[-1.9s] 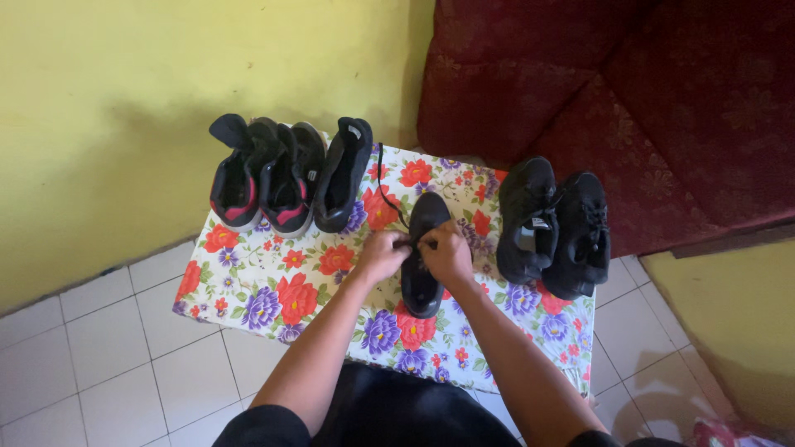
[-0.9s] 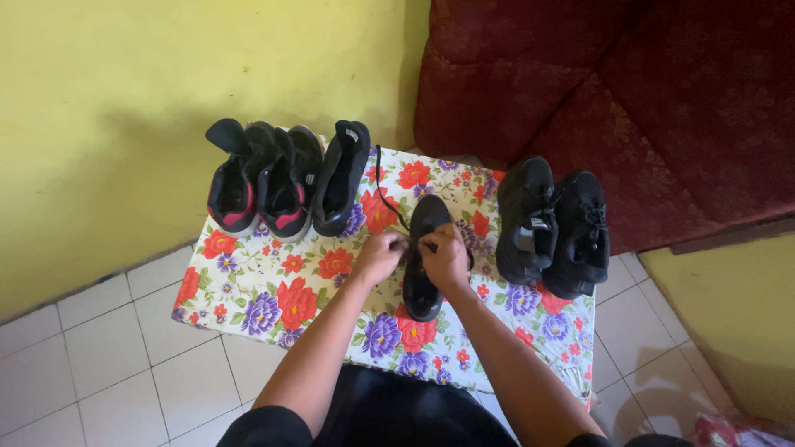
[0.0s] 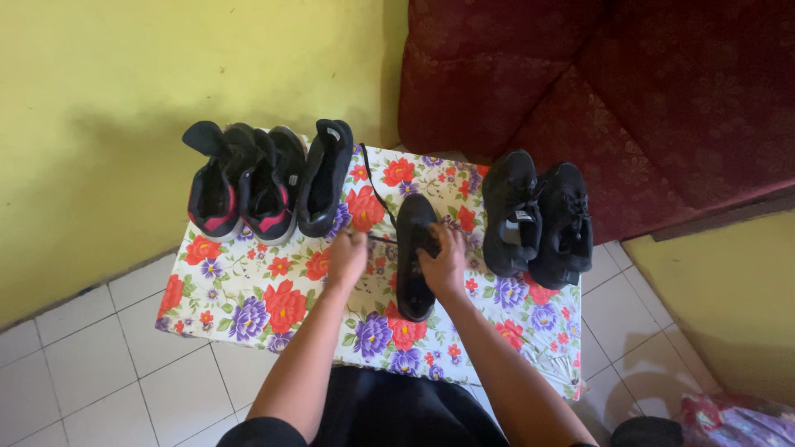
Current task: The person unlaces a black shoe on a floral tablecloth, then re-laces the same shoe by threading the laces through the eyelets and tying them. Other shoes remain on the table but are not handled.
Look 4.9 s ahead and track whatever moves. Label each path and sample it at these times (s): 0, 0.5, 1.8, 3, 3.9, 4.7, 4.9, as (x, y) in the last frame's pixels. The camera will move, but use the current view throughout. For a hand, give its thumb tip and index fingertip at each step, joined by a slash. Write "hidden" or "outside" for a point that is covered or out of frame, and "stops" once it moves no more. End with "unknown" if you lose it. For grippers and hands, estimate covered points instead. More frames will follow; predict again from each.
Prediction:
black shoelace: (385, 240) (390, 238) (370, 258) (416, 209) (422, 219) (411, 232) (412, 241)
left hand: (359, 237)/(363, 244) (405, 241)/(401, 249) (315, 265)/(315, 269) (419, 199)/(422, 210) (416, 225)/(415, 229) (409, 224)/(408, 225) (412, 242)/(408, 241)
right hand: (422, 254)/(432, 229) (420, 258)/(453, 241) (427, 252)/(453, 243) (422, 221)/(409, 214) (437, 204)/(426, 201) (424, 232)/(428, 232) (425, 256)/(437, 247)

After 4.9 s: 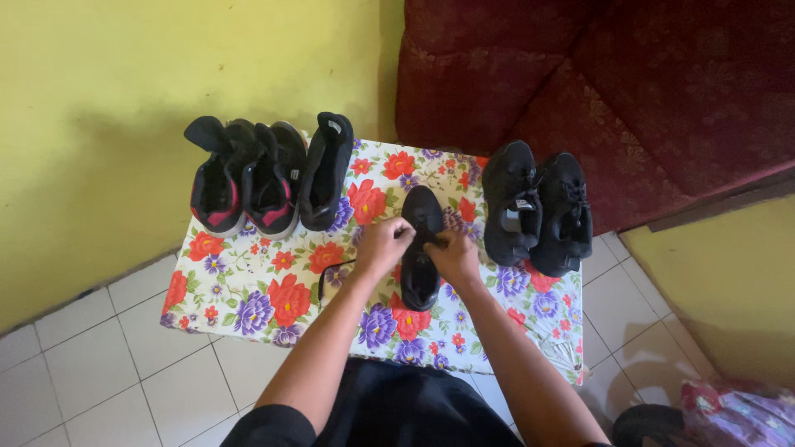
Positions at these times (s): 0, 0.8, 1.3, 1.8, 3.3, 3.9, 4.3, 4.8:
black shoelace: (414, 231) (371, 247) (371, 247) (370, 247) (368, 248) (435, 241) (456, 224) (450, 229)
left hand: (414, 232)/(410, 231) (423, 239)/(418, 238) (423, 240)/(420, 240) (424, 237)/(418, 238) (416, 245)/(415, 241) (426, 246)/(421, 235) (418, 256)/(405, 231) (417, 260)/(393, 242)
right hand: (426, 246)/(438, 237) (439, 240)/(441, 245) (437, 240)/(439, 243) (441, 237)/(441, 241) (431, 243)/(431, 241) (440, 238)/(436, 244) (481, 201)/(474, 207) (459, 216)/(458, 220)

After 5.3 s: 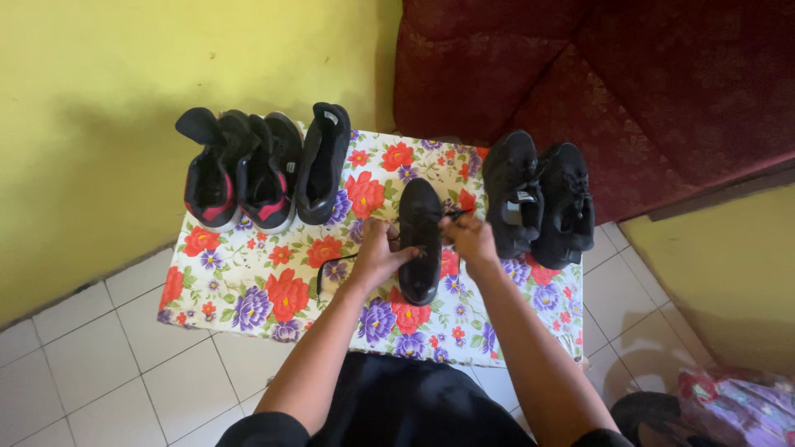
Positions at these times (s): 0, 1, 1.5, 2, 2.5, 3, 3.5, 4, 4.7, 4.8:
black shoelace: (452, 216) (467, 221) (467, 222) (452, 224) (450, 225) (380, 224) (407, 227) (371, 236) (403, 210) (399, 208)
left hand: (418, 253)/(393, 236) (420, 238)/(421, 227) (416, 238)/(420, 232) (426, 240)/(418, 236) (420, 233)/(416, 235) (368, 214)/(361, 204) (409, 236)/(406, 234) (355, 219)/(354, 223) (392, 208)/(398, 210) (400, 211)/(403, 213)
right hand: (448, 222)/(445, 224) (435, 240)/(433, 240) (439, 239)/(436, 243) (438, 237)/(436, 238) (436, 238)/(434, 239) (427, 237)/(429, 241) (429, 238)/(428, 241) (428, 238)/(431, 234) (413, 214)/(414, 213) (411, 207)/(406, 216)

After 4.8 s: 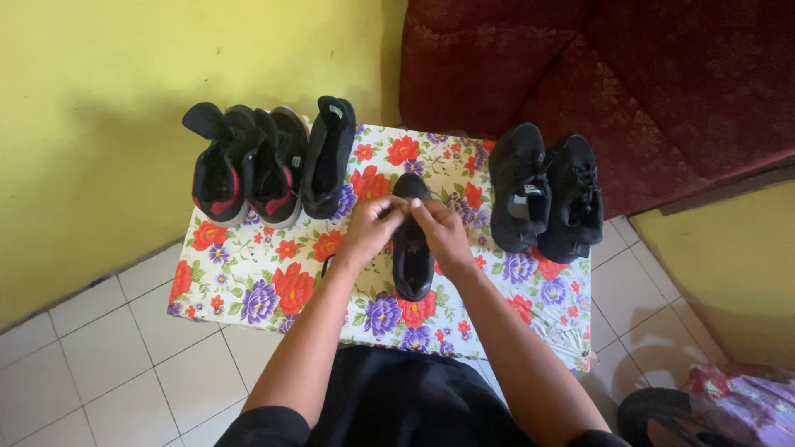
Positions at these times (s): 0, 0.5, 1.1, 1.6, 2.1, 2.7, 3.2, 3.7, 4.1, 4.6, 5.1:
black shoelace: (406, 205) (417, 199) (404, 216) (362, 248) (364, 246) (364, 244) (421, 223) (421, 224) (423, 223) (422, 222) (439, 227)
left hand: (407, 208)/(410, 210) (409, 205)/(413, 197) (400, 209)/(402, 210) (414, 228)/(414, 227) (415, 228)/(412, 227) (417, 224)/(416, 226) (416, 227)/(416, 224) (415, 227)/(418, 224) (414, 229)/(420, 225) (412, 229)/(416, 222) (414, 239)/(400, 212)
right hand: (418, 205)/(413, 213) (418, 207)/(419, 214) (416, 228)/(427, 218) (435, 233)/(432, 228) (434, 230)/(435, 229) (432, 230)/(427, 224) (428, 228)/(429, 228) (430, 230)/(428, 226) (432, 228)/(429, 221) (428, 228)/(427, 221) (439, 226)/(438, 227)

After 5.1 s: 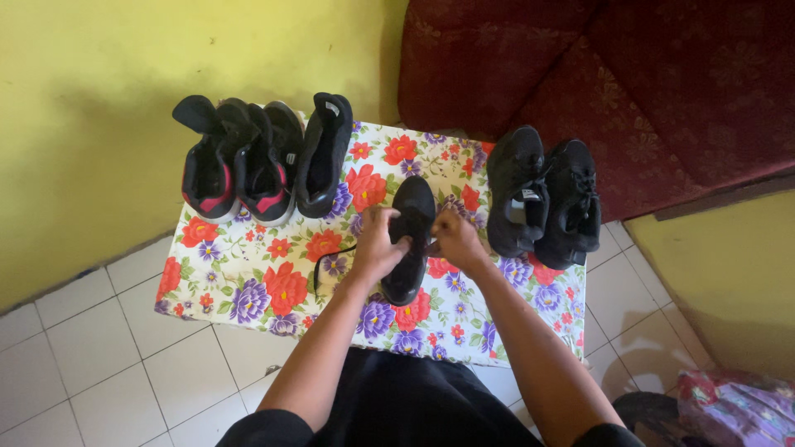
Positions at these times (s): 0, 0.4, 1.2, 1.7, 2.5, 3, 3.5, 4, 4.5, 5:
black shoelace: (434, 228) (451, 195) (449, 192) (450, 207) (484, 194) (434, 219) (404, 234) stops
left hand: (409, 240)/(395, 212) (411, 243)/(394, 217) (408, 242)/(385, 213) (407, 243)/(394, 222) (403, 246)/(388, 228) (405, 254)/(393, 242) (392, 242)/(391, 234) (396, 242)/(397, 234) (393, 236)/(399, 230) (397, 233)/(399, 228)
right hand: (434, 227)/(433, 228) (470, 205)/(466, 205) (435, 221)/(437, 231) (460, 194)/(455, 204) (566, 127)/(559, 118) (437, 218)/(436, 210) (410, 241)/(412, 233) stops

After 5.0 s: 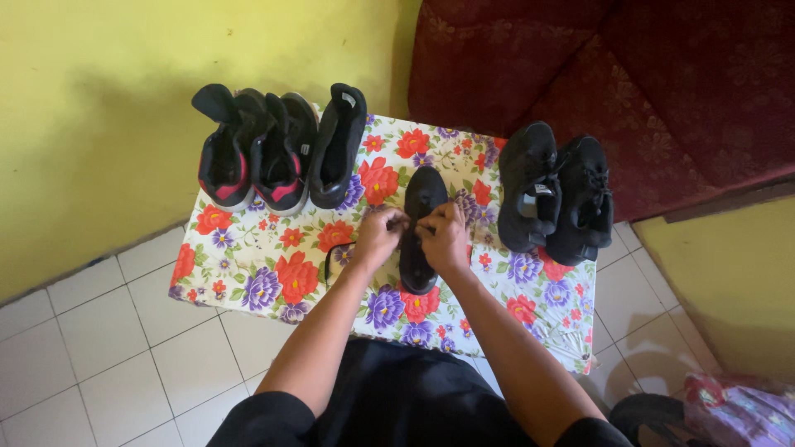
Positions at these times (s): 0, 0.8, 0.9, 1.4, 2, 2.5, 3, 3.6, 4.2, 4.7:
black low-top shoe: (421, 230) (422, 229) (423, 229) (424, 231) (425, 231) (424, 234) (419, 247) (419, 247) (419, 247) (423, 239)
black shoelace: (411, 223) (383, 228) (390, 226) (401, 231) (392, 231) (404, 228) (402, 192) (415, 181) (384, 202) (398, 235)
left hand: (405, 224)/(408, 219) (347, 225)/(348, 229) (368, 223)/(370, 212) (398, 235)/(389, 237) (379, 224)/(372, 229) (402, 219)/(405, 220) (394, 179)/(404, 180) (407, 167)/(424, 182) (361, 143)/(373, 148) (415, 202)/(418, 202)
right hand: (419, 231)/(421, 224) (430, 242)/(445, 204) (433, 241)/(465, 206) (434, 242)/(455, 232) (436, 244)/(454, 238) (429, 245)/(454, 239) (396, 218)/(411, 193) (419, 137)/(415, 138) (428, 236)/(443, 235) (439, 234)/(440, 233)

